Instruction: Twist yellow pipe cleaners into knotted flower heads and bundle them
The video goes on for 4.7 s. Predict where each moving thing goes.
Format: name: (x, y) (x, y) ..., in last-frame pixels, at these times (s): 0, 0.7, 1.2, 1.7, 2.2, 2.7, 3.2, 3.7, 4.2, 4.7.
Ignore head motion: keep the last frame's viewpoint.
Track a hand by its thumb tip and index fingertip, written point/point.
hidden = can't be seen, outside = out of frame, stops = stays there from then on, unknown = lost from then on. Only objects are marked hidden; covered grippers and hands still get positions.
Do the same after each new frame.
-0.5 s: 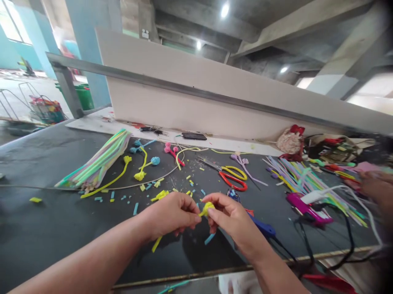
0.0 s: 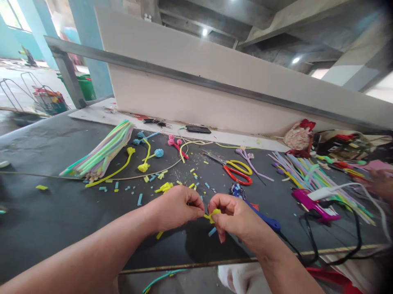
yellow pipe cleaner flower: (212, 216) (210, 208) (208, 216) (210, 206) (210, 211) (209, 214) (210, 206) (207, 203) (207, 200) (218, 189)
left hand: (203, 213)/(203, 217) (207, 209)/(200, 216) (206, 213)/(199, 219) (207, 207)/(197, 214) (205, 214)/(200, 218) (206, 218)/(203, 221) (201, 209)/(207, 205) (199, 208)/(207, 206) (202, 207)/(209, 202) (180, 191)/(187, 187)
right hand: (212, 218)/(211, 215) (215, 213)/(211, 209) (215, 219)/(215, 217) (215, 212)/(212, 199) (212, 211)/(213, 207) (210, 219)/(212, 211) (209, 204)/(213, 202) (206, 200)/(211, 200) (208, 196)/(212, 197) (229, 192)/(230, 186)

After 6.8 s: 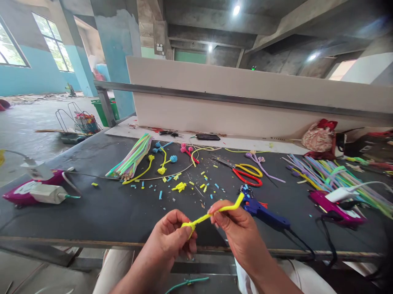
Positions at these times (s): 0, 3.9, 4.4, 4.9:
yellow pipe cleaner flower: (200, 220) (168, 206) (171, 222) (184, 205)
left hand: (197, 224)/(188, 227) (172, 205)/(181, 203) (177, 212)/(183, 211) (178, 210)/(179, 204)

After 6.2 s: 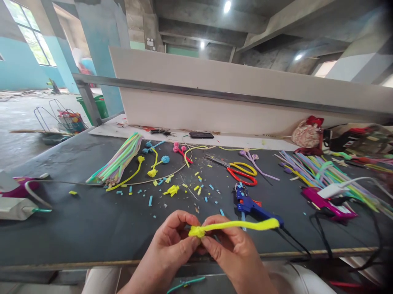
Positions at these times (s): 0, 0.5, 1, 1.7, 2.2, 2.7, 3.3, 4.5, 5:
yellow pipe cleaner flower: (206, 229) (204, 232) (203, 235) (199, 240) (198, 240) (191, 246) (187, 251) (193, 244) (196, 242)
left hand: (201, 238)/(195, 226) (198, 237)/(194, 230) (196, 239)/(194, 235) (191, 243)/(194, 229) (194, 263)/(191, 223) (192, 259)/(193, 241) (187, 254)/(192, 251) (193, 254)/(191, 249) (199, 248)/(191, 240)
right hand: (200, 237)/(201, 232) (199, 241)/(202, 235) (198, 240)/(202, 239) (219, 230)/(210, 243) (210, 247)/(208, 256) (208, 254)/(200, 246) (210, 257)/(192, 256) (200, 248)/(198, 251) (218, 224)/(201, 232)

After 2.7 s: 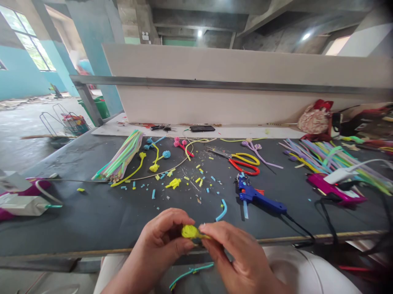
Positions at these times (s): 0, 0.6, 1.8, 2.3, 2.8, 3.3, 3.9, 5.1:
yellow pipe cleaner flower: (192, 233) (189, 238) (195, 232) (197, 229) (199, 230) (195, 232) (196, 230) (203, 228)
left hand: (194, 244)/(194, 228) (189, 241)/(194, 237) (195, 241)/(193, 236) (200, 235)/(193, 228) (201, 248)/(198, 212) (193, 240)/(196, 230) (194, 225)/(198, 217) (202, 230)/(197, 233)
right hand: (209, 240)/(201, 233) (211, 243)/(194, 242) (201, 235)/(200, 238) (217, 212)/(202, 220) (204, 222)/(203, 229) (199, 239)/(200, 237) (210, 216)/(196, 231) (209, 246)/(205, 223)

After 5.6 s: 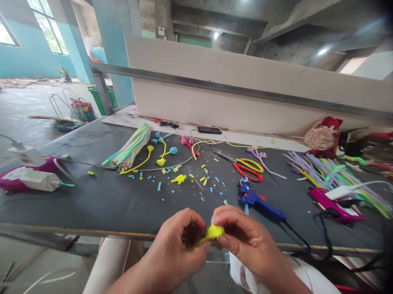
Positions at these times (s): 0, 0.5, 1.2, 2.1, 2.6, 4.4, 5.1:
yellow pipe cleaner flower: (212, 234) (211, 234) (212, 228) (210, 234) (211, 216) (226, 167) (223, 168)
left hand: (205, 244)/(204, 235) (198, 238)/(201, 239) (207, 261)/(205, 231) (202, 247)/(208, 247) (206, 229)/(203, 233) (223, 170)/(226, 173) (221, 174)/(223, 179)
right hand: (218, 235)/(214, 227) (213, 239)/(211, 233) (220, 230)/(217, 220) (212, 228)/(208, 225) (224, 230)/(221, 191) (226, 173)/(225, 172) (220, 172)/(219, 172)

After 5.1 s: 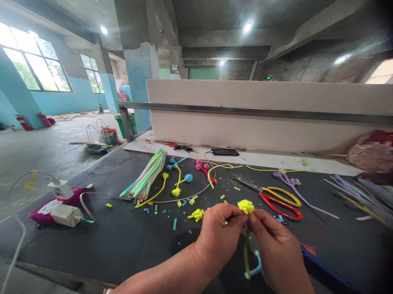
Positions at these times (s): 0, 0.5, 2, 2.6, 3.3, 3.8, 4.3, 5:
yellow pipe cleaner flower: (246, 210) (257, 218) (245, 219) (246, 225) (241, 217) (237, 215) (229, 220) (232, 224)
yellow pipe cleaner flower: (176, 190) (176, 190) (176, 190) (176, 190) (176, 190) (176, 190) (175, 191) (213, 242)
left hand: (245, 218)/(249, 225) (254, 217)/(257, 208) (253, 232)/(248, 210) (254, 234)/(252, 219) unknown
right hand: (243, 215)/(242, 213) (260, 219)/(250, 229) (246, 227)/(238, 223) (252, 225)/(244, 230) (243, 218)/(239, 217) (236, 217)/(235, 222) (236, 219)/(234, 219) (247, 240)/(230, 231)

